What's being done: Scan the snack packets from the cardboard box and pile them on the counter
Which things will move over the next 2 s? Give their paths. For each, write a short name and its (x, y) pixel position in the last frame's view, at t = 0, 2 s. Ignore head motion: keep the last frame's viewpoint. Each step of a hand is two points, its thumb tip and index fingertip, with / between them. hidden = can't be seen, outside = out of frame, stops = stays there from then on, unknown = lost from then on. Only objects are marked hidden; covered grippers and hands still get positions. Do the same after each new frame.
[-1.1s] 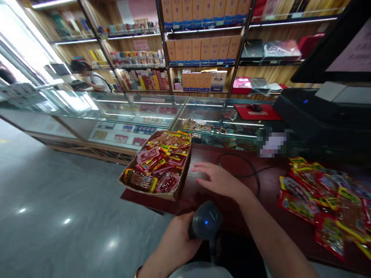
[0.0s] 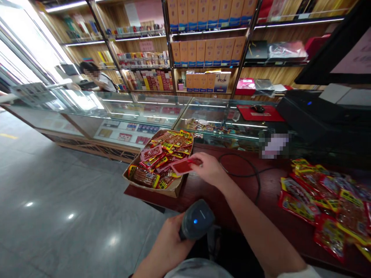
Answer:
handheld barcode scanner: (196, 221) (212, 214)
small red snack packet: (184, 165) (237, 195)
left hand: (190, 237)/(198, 235) (201, 225)/(209, 225)
right hand: (192, 167)/(189, 165) (248, 198)/(240, 183)

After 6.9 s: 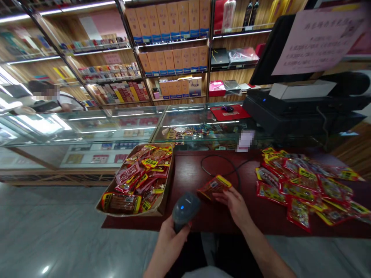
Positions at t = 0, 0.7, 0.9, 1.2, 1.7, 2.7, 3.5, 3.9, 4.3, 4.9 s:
handheld barcode scanner: (185, 210) (209, 206) (195, 193) (194, 215) (201, 220) (197, 215) (177, 223) (187, 218) (194, 214) (197, 213)
yellow-edged spicy strip packet: (214, 187) (221, 188) (223, 194) (229, 198) (225, 198) hidden (301, 184) stops
small red snack packet: hidden hidden hidden hidden hidden hidden hidden (205, 177) (213, 188) (220, 179)
left hand: (190, 224)/(187, 229) (202, 221)/(210, 218) (199, 206)/(202, 206) (192, 230)/(199, 226) (194, 239)/(202, 233) (195, 229)/(201, 226) (173, 242)/(183, 232) (185, 233)/(191, 229) (191, 228)/(197, 225) (194, 228)/(200, 222)
right hand: (225, 188)/(219, 185) (224, 206)/(221, 190) (229, 195)/(226, 191) (232, 187)/(228, 185) (223, 186)/(218, 185) (291, 172)/(305, 170) (159, 169)/(159, 172) (214, 175)/(215, 172) (218, 189)/(219, 186) (220, 184)/(220, 181)

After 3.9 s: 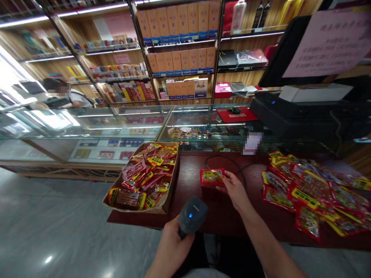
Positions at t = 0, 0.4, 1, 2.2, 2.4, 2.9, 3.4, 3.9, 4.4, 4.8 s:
handheld barcode scanner: (192, 216) (199, 213) (202, 213) (204, 213) (203, 213) (205, 212) (200, 214) (184, 223) (191, 226) (187, 224)
small red snack packet: (212, 177) (219, 188) (226, 180) (225, 182) (224, 182) (260, 174) (283, 180) (307, 185) stops
yellow-edged spicy strip packet: hidden hidden hidden hidden hidden hidden hidden hidden (168, 158) (175, 173)
left hand: (190, 231)/(196, 227) (196, 227)/(202, 224) (199, 227)/(205, 221) (199, 228)/(205, 222) (200, 226)/(205, 221) (202, 226)/(208, 223) (196, 229)/(202, 225) (179, 243)/(191, 227) (185, 247)/(198, 232) (182, 244)/(192, 233)
right hand: (220, 175)/(221, 172) (224, 190)/(224, 187) (225, 185)/(226, 181) (229, 184)/(226, 184) (230, 184)/(226, 184) (269, 180)/(263, 178) (283, 173)/(293, 166) (162, 171)/(165, 164) (168, 166)/(168, 170) (185, 159)/(183, 159)

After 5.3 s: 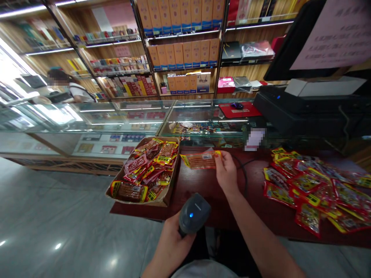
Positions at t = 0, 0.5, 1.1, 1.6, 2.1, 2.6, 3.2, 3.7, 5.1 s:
handheld barcode scanner: (194, 215) (187, 218) (199, 213) (202, 212) (204, 209) (198, 207) (203, 206) (206, 205) (189, 212)
yellow-edged spicy strip packet: (201, 160) (173, 179) (211, 179) (213, 184) (212, 185) (210, 185) (211, 184) (321, 175) (317, 173)
yellow-edged spicy strip packet: (167, 152) (167, 152) (167, 152) (167, 152) (167, 152) (167, 152) (167, 152) (167, 152) (197, 163)
left hand: (188, 232)/(197, 226) (182, 235)/(190, 231) (196, 230)/(204, 224) (197, 228)/(204, 223) (198, 224)/(205, 220) (195, 221)/(200, 218) (199, 220)/(203, 216) (203, 219)/(208, 217) (186, 228)/(194, 224)
right hand: (214, 157)/(211, 157) (196, 177)/(189, 174) (221, 193)/(215, 187) (221, 188)/(218, 185) (220, 195)/(217, 186) (221, 195)/(216, 186) (221, 194)/(216, 185) (318, 184)/(321, 180) (207, 160)/(204, 160)

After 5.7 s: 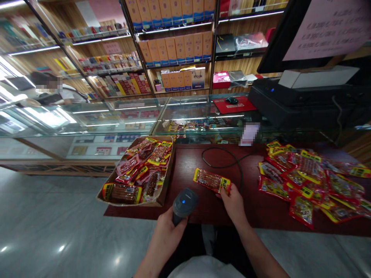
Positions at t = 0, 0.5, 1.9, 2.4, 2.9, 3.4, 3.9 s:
handheld barcode scanner: (184, 205) (185, 204) (187, 197) (191, 196) (190, 201) (178, 215) (168, 215)
yellow-edged spicy strip packet: (211, 181) (211, 181) (210, 182) (241, 169) (320, 171) hidden hidden
left hand: (184, 217)/(187, 215) (185, 215)/(187, 214) (190, 205)/(191, 204) (197, 210)/(194, 209) (199, 212)/(193, 212) (183, 226)/(180, 225) (177, 226)/(174, 232)
right hand: (219, 186)/(222, 185) (220, 187)/(221, 186) (219, 186)/(220, 187) (251, 179)/(253, 178) (309, 173)/(343, 173) (159, 172)/(154, 162) (159, 166)/(155, 165)

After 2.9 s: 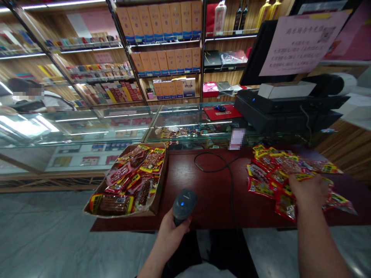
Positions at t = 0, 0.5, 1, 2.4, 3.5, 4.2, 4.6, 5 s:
handheld barcode scanner: (183, 206) (172, 222) (161, 222) (189, 206) (194, 207) (171, 213) (170, 223) (173, 224)
yellow-edged spicy strip packet: (152, 160) (152, 160) (150, 163) (202, 183) (293, 167) (241, 187) stops
left hand: (193, 217)/(187, 218) (177, 232)/(174, 232) (170, 233)/(168, 239) (196, 217)/(194, 222) (198, 220)/(197, 223) (176, 226)/(175, 231) (174, 237)/(174, 242) (178, 238)/(177, 243)
right hand: (289, 172)/(315, 171) (151, 180)/(146, 169) (151, 173)/(147, 172) (209, 189)/(214, 185) (293, 175)/(313, 170) (208, 166)/(206, 159) (147, 178)/(144, 176) (148, 175)/(147, 171)

